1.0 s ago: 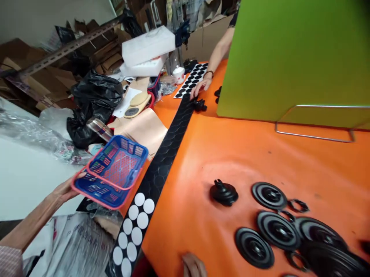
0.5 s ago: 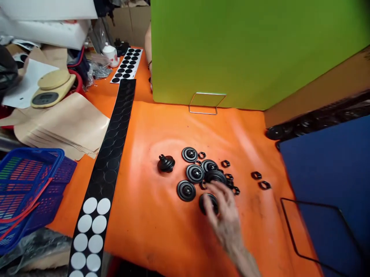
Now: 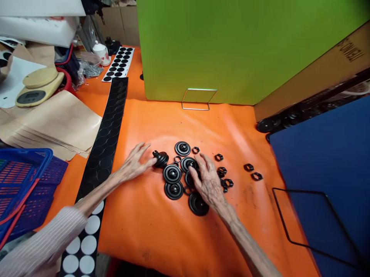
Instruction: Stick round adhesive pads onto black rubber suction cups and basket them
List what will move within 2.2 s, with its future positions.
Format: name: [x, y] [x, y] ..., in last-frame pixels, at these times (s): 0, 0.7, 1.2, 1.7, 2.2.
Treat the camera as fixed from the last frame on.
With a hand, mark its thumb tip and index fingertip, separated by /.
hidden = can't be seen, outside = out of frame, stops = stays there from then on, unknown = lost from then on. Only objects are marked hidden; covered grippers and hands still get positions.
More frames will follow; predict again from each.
long black adhesive pad sheet: [102, 158] [102, 158] [95, 178] [56, 226] [56, 226]
black ridged suction cup: [172, 173] [172, 173] [172, 173] [172, 173] [152, 174]
black ridged suction cup: [198, 203] [197, 216] [200, 198] stops
black suction cup with knob: [161, 159] [144, 183] [136, 208] stops
black plastic nut: hidden [183, 222] [183, 222] [183, 222] [175, 231]
left hand: [152, 160]/[148, 144] [144, 187]/[146, 168] [103, 250]/[110, 230] [119, 245]/[123, 229] [144, 206]/[143, 198]
right hand: [190, 166]/[191, 153] [174, 197]/[173, 183] unknown

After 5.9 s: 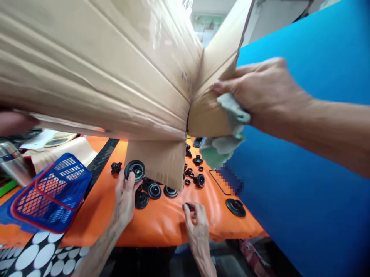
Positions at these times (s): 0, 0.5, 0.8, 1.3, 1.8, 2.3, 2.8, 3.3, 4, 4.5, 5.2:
black ridged suction cup: [135, 171] [131, 187] [128, 197] [125, 211] [120, 208] [114, 209] [112, 208] [109, 206] [108, 199] [103, 193] [103, 193]
black ridged suction cup: [141, 199] [141, 199] [141, 199] [141, 199] [141, 199] [141, 199] [141, 199] [141, 199] [141, 199] [126, 212] [124, 215]
large black suction cup: [235, 207] [235, 207] [232, 202] [188, 187] stops
black plastic nut: [189, 207] hidden hidden hidden [163, 214] [131, 218] [126, 225] [122, 223] hidden hidden hidden
black plastic nut: hidden hidden hidden hidden hidden hidden hidden hidden hidden [135, 189] [144, 208]

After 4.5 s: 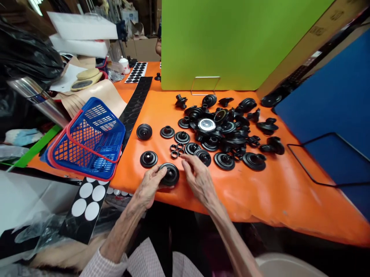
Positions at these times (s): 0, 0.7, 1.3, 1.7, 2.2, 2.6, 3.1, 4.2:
black ridged suction cup: [169, 175] [167, 178] [173, 179] [174, 181] [168, 170] [159, 163] [155, 162] [155, 162]
black ridged suction cup: [203, 158] [203, 158] [203, 158] [203, 158] [203, 158] [205, 161] [167, 179] [177, 185]
black plastic nut: [181, 153] [191, 174] [182, 184] [178, 191] hidden hidden hidden hidden
left hand: [172, 168]/[171, 169] [168, 175]/[170, 174] [177, 179]/[177, 175] [180, 186]/[178, 177] [174, 171]/[171, 163] [168, 164]/[164, 160] [169, 175]/[173, 177] [182, 189]/[182, 180]
right hand: [181, 162]/[175, 159] [193, 176]/[189, 173] [181, 189]/[178, 178] [179, 186]/[180, 177] [191, 173]/[191, 165] [205, 163]/[204, 160] [182, 155]/[179, 154] [186, 188]/[187, 176]

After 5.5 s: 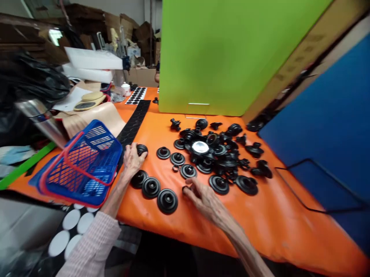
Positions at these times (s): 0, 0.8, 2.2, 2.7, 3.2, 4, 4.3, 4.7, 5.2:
blue basket with red handles: [83, 164] [83, 164] [63, 156] [70, 156] [72, 159] stops
long black adhesive pad sheet: [128, 135] [128, 135] [128, 135] [130, 166] [119, 176] [122, 168] stops
black suction cup with knob: [141, 151] [164, 165] [160, 164] [160, 164] [160, 164] hidden hidden hidden hidden
small black suction mount: [175, 125] [175, 125] [175, 125] [175, 125] [175, 125] [175, 125] [175, 125] [179, 124] [166, 123]
black plastic nut: [186, 189] [197, 198] stops
left hand: [147, 153]/[141, 145] [170, 165]/[165, 152] [63, 172]/[62, 167] [75, 179]/[75, 171] [104, 201]/[106, 200] [149, 154]/[148, 150] [166, 150]/[164, 152] [180, 128]/[179, 119] [171, 122]/[169, 120]
right hand: [186, 186]/[185, 186] [215, 136]/[215, 136] [125, 225]/[123, 224] [125, 216]/[129, 201] [111, 260]/[111, 247] [194, 162]/[191, 154] [206, 154]/[200, 148] [184, 132]/[186, 130] [183, 136]/[179, 133]

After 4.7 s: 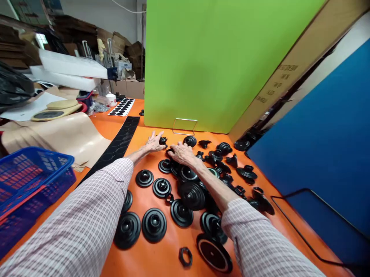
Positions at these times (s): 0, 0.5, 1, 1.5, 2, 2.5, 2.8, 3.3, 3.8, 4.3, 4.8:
long black adhesive pad sheet: [111, 158] [111, 158] [111, 158] [111, 158] [80, 209] [69, 230] [72, 228] [81, 232] [59, 244] [66, 229] [66, 229]
black ridged suction cup: [154, 225] [154, 225] [154, 225] [154, 225] [154, 225] [154, 225] [154, 225] [154, 225] [154, 225] [140, 255] outside
small black suction mount: [163, 142] [146, 141] [131, 223] outside hidden hidden hidden hidden hidden hidden hidden
large black suction mount: [172, 152] [164, 152] [150, 228] [158, 270] [169, 258] [165, 259] stops
left hand: [164, 146]/[163, 136] [151, 142]/[150, 139] [134, 229]/[146, 208] outside/[123, 275] outside/[20, 271] outside outside outside outside outside/[135, 255] outside
right hand: [168, 152]/[170, 149] [165, 161]/[161, 155] [131, 251]/[139, 204] outside/[159, 254] outside/[168, 261] outside outside outside outside outside outside

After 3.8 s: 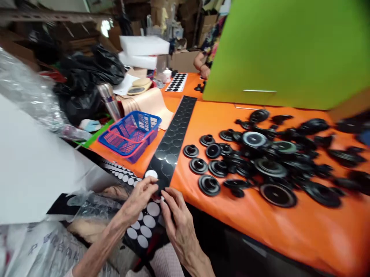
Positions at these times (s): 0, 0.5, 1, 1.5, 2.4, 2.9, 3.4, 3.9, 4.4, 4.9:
long black adhesive pad sheet: [162, 165] [165, 159] [165, 159] [165, 159] [165, 159] [165, 159] [165, 159] [167, 164] [163, 157] [169, 151]
black ridged suction cup: [209, 185] [213, 186] [206, 192] [206, 200] [201, 202] [193, 197] [139, 130] stops
round black adhesive pad: [162, 192] [240, 224] [234, 211] [213, 203] [208, 202] [198, 196] [143, 123] hidden hidden hidden
round black adhesive pad: hidden hidden hidden hidden hidden hidden hidden [169, 186] [183, 186] [210, 195]
left hand: [163, 187]/[162, 190] [217, 187]/[217, 178] [213, 193]/[215, 190] [210, 210]/[212, 189] [207, 200]/[206, 192] [200, 196]/[198, 189] [136, 125]/[135, 124] [161, 187]/[160, 183] [151, 179]/[143, 173] [201, 174]/[198, 176]
right hand: [169, 202]/[164, 192] [248, 228]/[242, 231] [244, 215]/[241, 220] [225, 206]/[220, 211] [217, 205]/[215, 212] [207, 201]/[211, 200] [166, 124]/[163, 127] [166, 190]/[168, 181] [188, 189]/[180, 186] [219, 196]/[215, 203]

